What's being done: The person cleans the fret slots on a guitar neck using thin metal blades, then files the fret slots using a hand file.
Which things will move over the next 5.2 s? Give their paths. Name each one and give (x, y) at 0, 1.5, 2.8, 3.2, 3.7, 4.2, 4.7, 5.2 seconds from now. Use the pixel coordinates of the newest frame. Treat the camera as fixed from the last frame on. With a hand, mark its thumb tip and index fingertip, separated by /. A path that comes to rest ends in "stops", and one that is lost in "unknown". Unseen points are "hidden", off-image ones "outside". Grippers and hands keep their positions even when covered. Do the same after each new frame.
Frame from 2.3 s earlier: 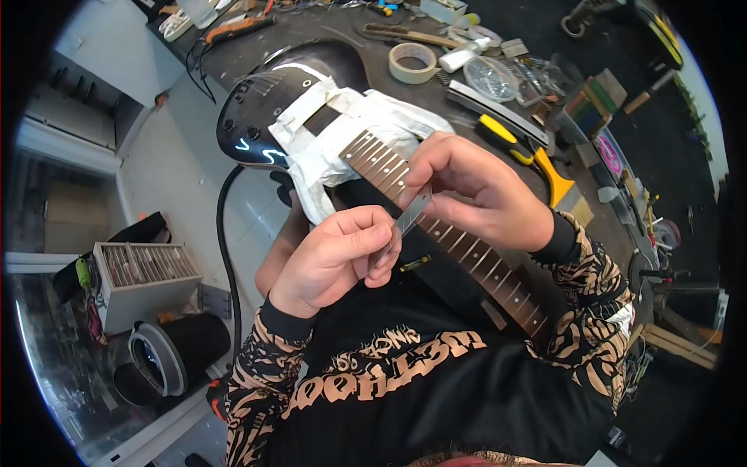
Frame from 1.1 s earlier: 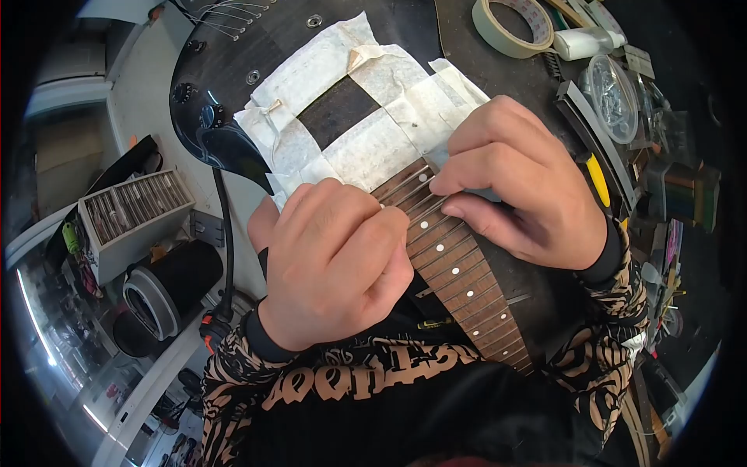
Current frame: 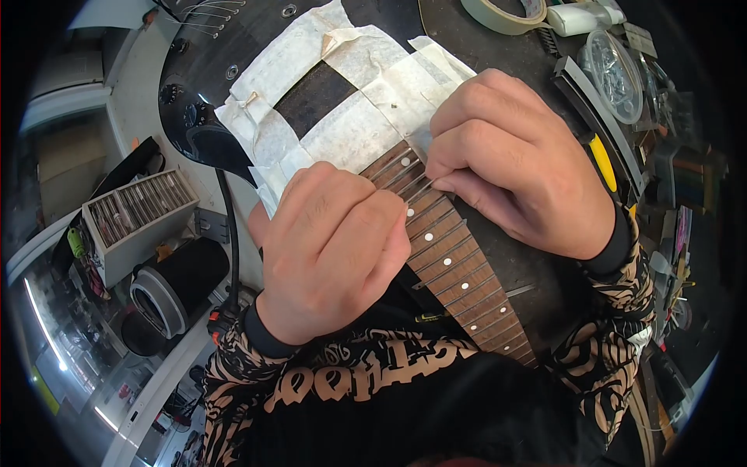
wide steel snap-off blade: (418, 194) (436, 95) (453, 75) (628, 189) (604, 211) (585, 228) (568, 241) (568, 241)
wide steel snap-off blade: hidden (409, 248) (340, 313) (334, 335) (418, 425) (399, 414) hidden hidden
left hand: (381, 207)/(393, 205) (392, 260)/(388, 270) (318, 326)/(319, 332) (305, 344)/(307, 348) (362, 422)/(361, 413) (356, 411)/(360, 407) (392, 402)/(405, 370) (386, 341)/(387, 336)
right hand: (446, 184)/(445, 168) (484, 136)/(487, 126) (483, 178)/(473, 161) (655, 239)/(643, 232) (455, 423)/(466, 442) (444, 398)/(421, 416) (553, 407)/(557, 419) (684, 304)/(686, 303)

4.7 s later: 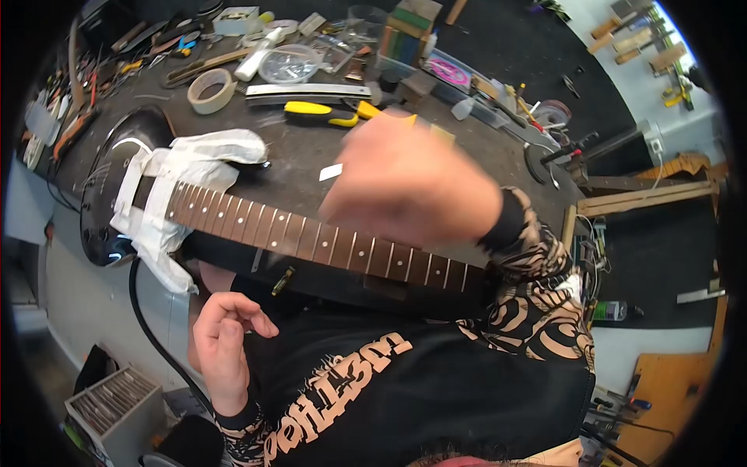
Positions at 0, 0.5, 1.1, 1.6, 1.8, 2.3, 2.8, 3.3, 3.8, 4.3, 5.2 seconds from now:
wide steel snap-off blade: (334, 170) (334, 170) (334, 170) (334, 170) (334, 170) (334, 170) (334, 170) (334, 170) (344, 168) (357, 170) (205, 201)
left hand: (232, 317)/(251, 307) (258, 320)/(261, 320) (252, 275)/(243, 276) (252, 273)/(246, 279) (253, 278)/(251, 289) (240, 373)/(226, 378) (247, 399)/(232, 400) (259, 372)/(238, 354) (266, 357)/(247, 330) (221, 345)/(212, 321) (179, 221)/(174, 208)
right hand: (347, 214)/(350, 211) (544, 107)/(548, 107) (479, 76)/(487, 74) (317, 168)/(312, 154) (279, 192)/(274, 181) (254, 368)/(240, 350) (249, 376)/(246, 364) (536, 73)/(537, 73) (365, 161)/(361, 146) (374, 177)/(371, 164) (199, 174)/(177, 164)

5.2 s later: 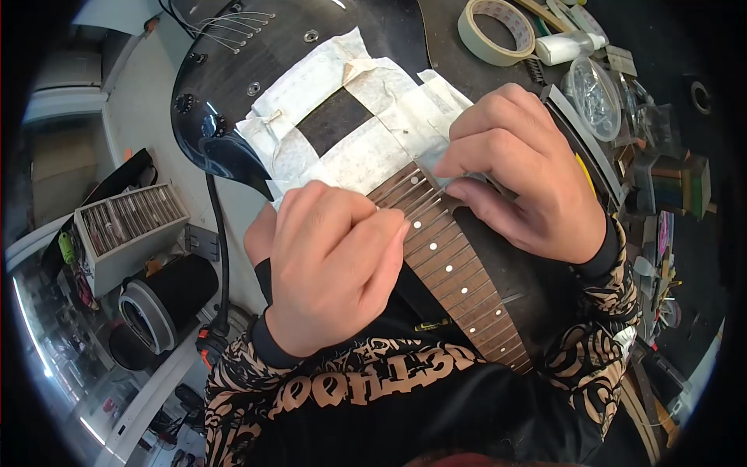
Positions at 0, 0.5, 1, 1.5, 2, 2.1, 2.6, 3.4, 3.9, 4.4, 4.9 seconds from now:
left hand: (383, 226)/(395, 219) (390, 229)/(402, 218) (391, 235)/(406, 209) (396, 221)/(412, 213) (403, 223)/(417, 216) (399, 215)/(413, 208) (401, 211)/(413, 205) (389, 214)/(397, 212) (397, 224)/(402, 216) (394, 213)/(403, 214) (394, 217)/(402, 217)
right hand: (460, 191)/(451, 168) (454, 202)/(453, 184) (452, 198)/(453, 178) (456, 197)/(458, 181) (461, 195)/(462, 181) (458, 191)/(457, 177) (455, 187)/(458, 171) (441, 193)/(445, 181) (445, 196)/(446, 182) (447, 190)/(452, 178) (448, 192)/(451, 178)

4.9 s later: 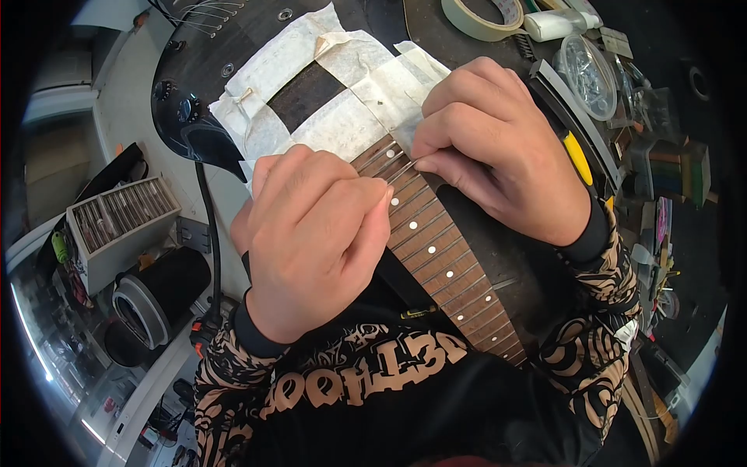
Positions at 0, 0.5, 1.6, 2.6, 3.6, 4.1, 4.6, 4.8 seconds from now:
wide steel snap-off blade: (400, 172) (392, 181) (386, 195) (380, 202) (370, 204) (368, 208) (364, 212) (363, 198)
left hand: (370, 194)/(376, 193) (363, 201)/(368, 201) (354, 214)/(360, 211) (351, 219)/(357, 223) (342, 218)/(345, 225) (340, 224)/(341, 230) (339, 224)/(338, 232) (332, 217)/(333, 224)
right hand: (429, 167)/(430, 151) (419, 172)/(420, 155) (417, 185)/(414, 172) (411, 185)/(405, 181) (401, 192)/(394, 183) (397, 196)/(389, 187) (392, 201)/(385, 191) (399, 181)/(388, 164)

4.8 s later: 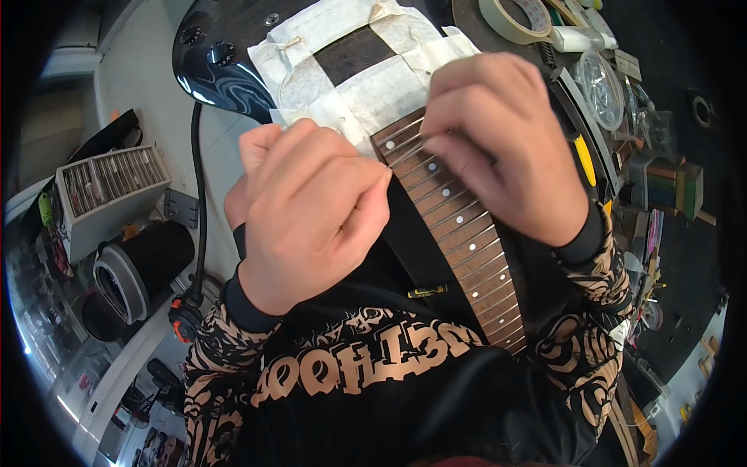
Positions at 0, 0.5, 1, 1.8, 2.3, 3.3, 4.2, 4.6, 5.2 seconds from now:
wide steel snap-off blade: (405, 156) (433, 151) (445, 153) (442, 141) (446, 139) (452, 145) (441, 142) (438, 142) (440, 153)
left hand: (367, 174)/(375, 177) (384, 170)/(399, 169) (407, 168)/(424, 164) (400, 154)/(420, 147) (402, 155)/(425, 146) (410, 174)/(432, 151) (404, 172)/(425, 149) (400, 172)/(425, 148) (407, 168)/(427, 159)
right hand: (438, 148)/(437, 126) (468, 141)/(473, 125) (471, 148)/(477, 134) (466, 140)/(475, 120) (470, 139)/(479, 123) (477, 145)/(486, 128) (465, 142)/(468, 124) (466, 146)/(473, 127) (464, 154)/(466, 137)

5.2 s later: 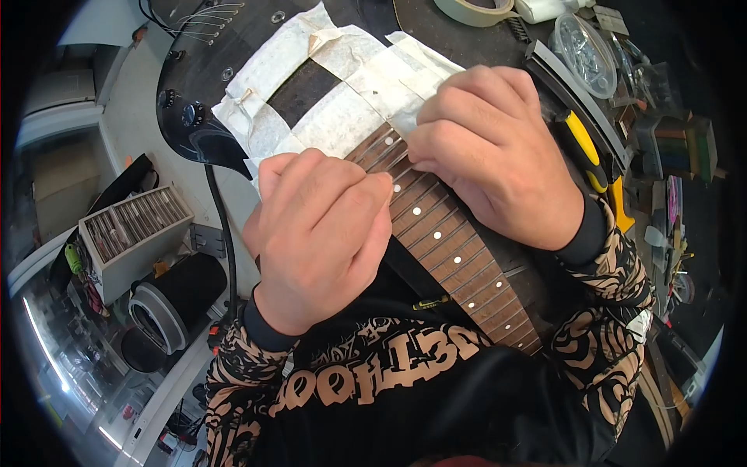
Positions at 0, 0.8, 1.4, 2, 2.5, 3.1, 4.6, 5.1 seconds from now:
wide steel snap-off blade: (402, 173) (389, 169) (398, 179) (400, 176) (411, 180) (400, 178) (375, 191) (379, 198)
left hand: (372, 194)/(384, 184) (359, 193)/(369, 183) (372, 212)/(381, 191) (370, 199)/(380, 192) (371, 202)/(385, 195) (366, 199)/(378, 194) (342, 211)/(349, 204) (348, 215)/(353, 209)
right hand: (432, 166)/(423, 151) (420, 159)/(414, 146) (431, 168)/(423, 157) (431, 165)/(423, 154) (447, 166)/(434, 153) (434, 164)/(427, 153) (415, 178)/(394, 165) (417, 184)/(397, 171)

